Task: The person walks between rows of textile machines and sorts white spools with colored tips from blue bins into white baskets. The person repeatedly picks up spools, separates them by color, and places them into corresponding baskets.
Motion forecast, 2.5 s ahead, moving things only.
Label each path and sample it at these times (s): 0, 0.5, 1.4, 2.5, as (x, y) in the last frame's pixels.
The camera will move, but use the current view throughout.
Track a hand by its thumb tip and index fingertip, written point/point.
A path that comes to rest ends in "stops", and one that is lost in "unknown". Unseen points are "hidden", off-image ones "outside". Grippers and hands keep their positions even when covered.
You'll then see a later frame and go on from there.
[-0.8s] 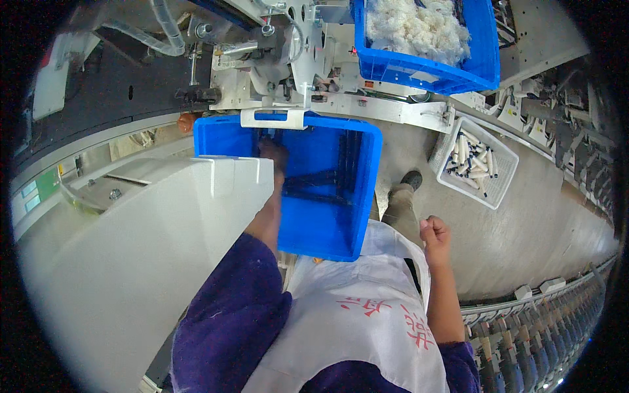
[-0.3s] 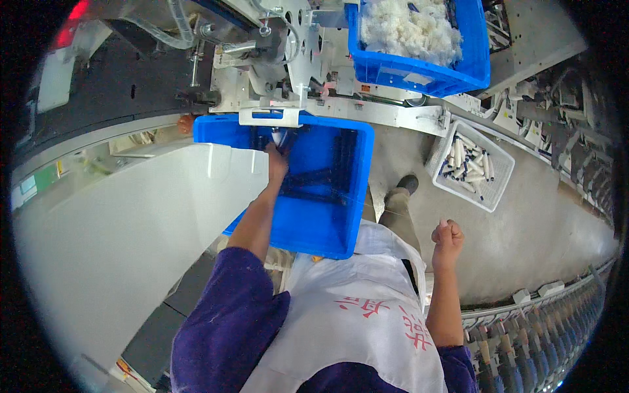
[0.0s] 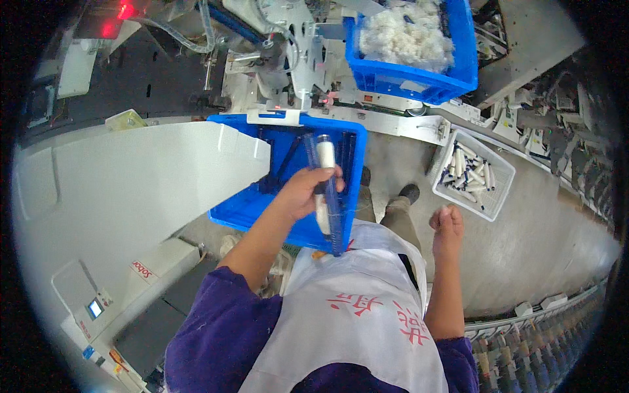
bunch of blue spools with white yarn: (326, 192) (457, 223) (505, 194) hidden
left hand: (330, 171)/(339, 173) (438, 209)/(436, 188) (430, 229)/(429, 219) (259, 272)/(257, 264)
right hand: (442, 208)/(440, 220) (445, 250)/(442, 235) (491, 207)/(499, 206) (378, 227)/(375, 223)

